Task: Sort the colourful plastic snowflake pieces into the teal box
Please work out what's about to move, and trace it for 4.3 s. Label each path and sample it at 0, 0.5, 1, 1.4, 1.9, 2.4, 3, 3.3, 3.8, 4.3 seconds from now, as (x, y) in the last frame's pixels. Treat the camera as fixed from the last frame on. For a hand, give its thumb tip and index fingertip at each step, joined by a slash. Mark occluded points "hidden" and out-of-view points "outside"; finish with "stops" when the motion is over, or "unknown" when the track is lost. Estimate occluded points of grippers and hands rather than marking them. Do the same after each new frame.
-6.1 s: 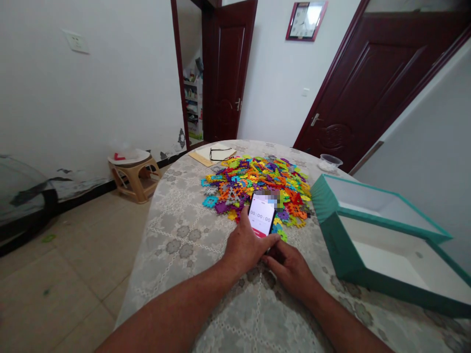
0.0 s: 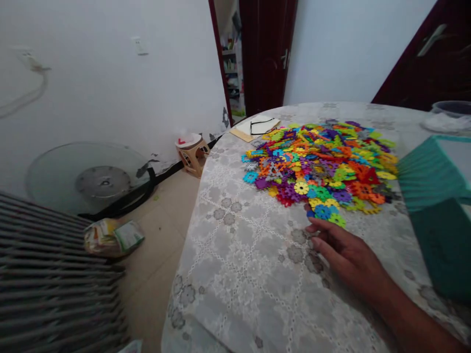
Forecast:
light blue square window piece: hidden hidden (247, 176) (250, 185) (269, 216) (271, 223) stops
right hand: (313, 238)/(307, 219) (320, 232)/(313, 218) (319, 226)/(323, 203) (317, 222)/(322, 199) (325, 215)/(327, 197) (347, 215)/(337, 198) (343, 210)/(337, 199) (352, 207)/(347, 199) (356, 206)/(351, 197) (333, 212)/(325, 203)

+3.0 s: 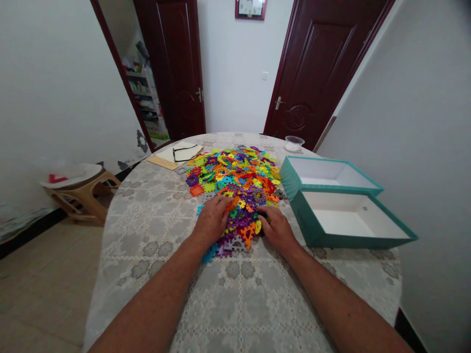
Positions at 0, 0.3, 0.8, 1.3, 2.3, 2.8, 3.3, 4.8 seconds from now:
purple plastic gear piece: hidden hidden hidden hidden hidden (257, 210) (242, 212) (253, 213)
orange triangular plastic piece: (247, 235) (247, 235) (247, 235) (249, 245) (255, 267) stops
left hand: (225, 212)/(234, 200) (223, 204)/(228, 193) (219, 206)/(224, 194) (236, 227)/(234, 225) (226, 206)/(230, 207) (227, 206)/(231, 206) (230, 209)/(232, 208) (239, 218)/(242, 216)
right hand: (260, 216)/(255, 209) (264, 213)/(260, 207) (265, 211)/(262, 205) (254, 221)/(248, 215) (246, 221)/(238, 213) (255, 213)/(254, 210) (246, 219)/(240, 208) (242, 218)/(245, 214)

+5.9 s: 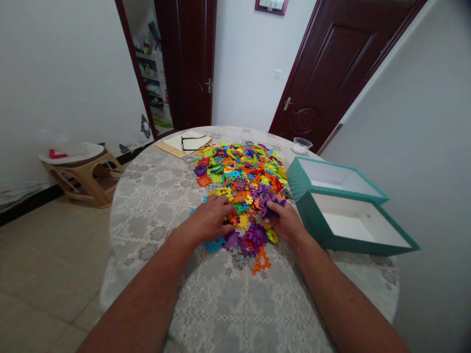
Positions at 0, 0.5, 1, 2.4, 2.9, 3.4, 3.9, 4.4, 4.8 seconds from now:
purple plastic gear piece: (273, 206) (284, 193) (302, 139) hidden hidden hidden hidden hidden hidden
left hand: (231, 226)/(236, 217) (227, 208)/(234, 209) (224, 205)/(232, 203) (235, 200)/(231, 204) (233, 203)/(231, 204) (224, 194)/(225, 199) (216, 204)/(219, 200) (215, 208)/(216, 212) (219, 220)/(221, 218)
right hand: (266, 203)/(270, 203) (270, 198)/(272, 199) (301, 144)/(303, 141) (253, 211)/(250, 208) (240, 223)/(240, 208) (245, 227)/(241, 224) (238, 235)/(235, 231) (247, 222)/(241, 217) (246, 222)/(240, 220)

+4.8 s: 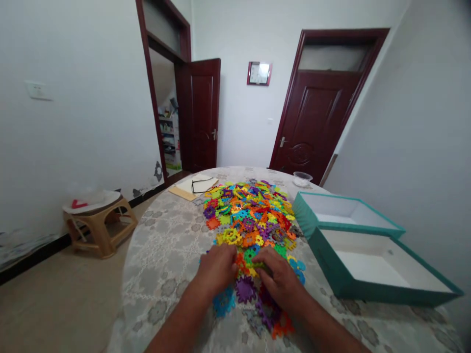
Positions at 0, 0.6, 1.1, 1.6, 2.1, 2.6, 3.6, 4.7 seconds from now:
small bunch of mixed-colour snowflake pieces: hidden hidden hidden hidden (253, 267) (255, 263) (261, 254) hidden
left hand: (232, 265)/(234, 262) (232, 265)/(237, 255) (226, 259)/(232, 247) (238, 269)/(240, 254) (241, 268)/(248, 258) (253, 268)/(253, 262) (258, 258)/(257, 248) (203, 278)/(209, 245)
right hand: (259, 266)/(253, 265) (261, 265)/(253, 263) (265, 261)/(258, 258) (265, 261)/(259, 256) (258, 274)/(249, 256) (261, 271)/(254, 244) (259, 262)/(258, 245) unknown

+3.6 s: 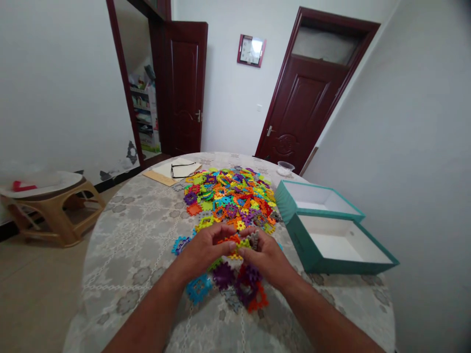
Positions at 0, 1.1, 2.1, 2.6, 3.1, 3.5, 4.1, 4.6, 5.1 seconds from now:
orange triangular plastic piece: (258, 300) (258, 300) (258, 300) (258, 300) (258, 300) (258, 300) (274, 276) (251, 263) (266, 237)
light blue square window piece: (199, 288) (199, 288) (223, 273) (240, 267) (240, 267) (240, 267) (238, 271) (230, 271) (220, 270)
left hand: (238, 246)/(238, 236) (180, 268)/(188, 234) (215, 258)/(215, 237) (214, 253)/(219, 236) (221, 260)/(225, 242) (221, 258)/(227, 246) (241, 268)/(249, 256) (241, 264)/(241, 263) (234, 243)/(232, 245)

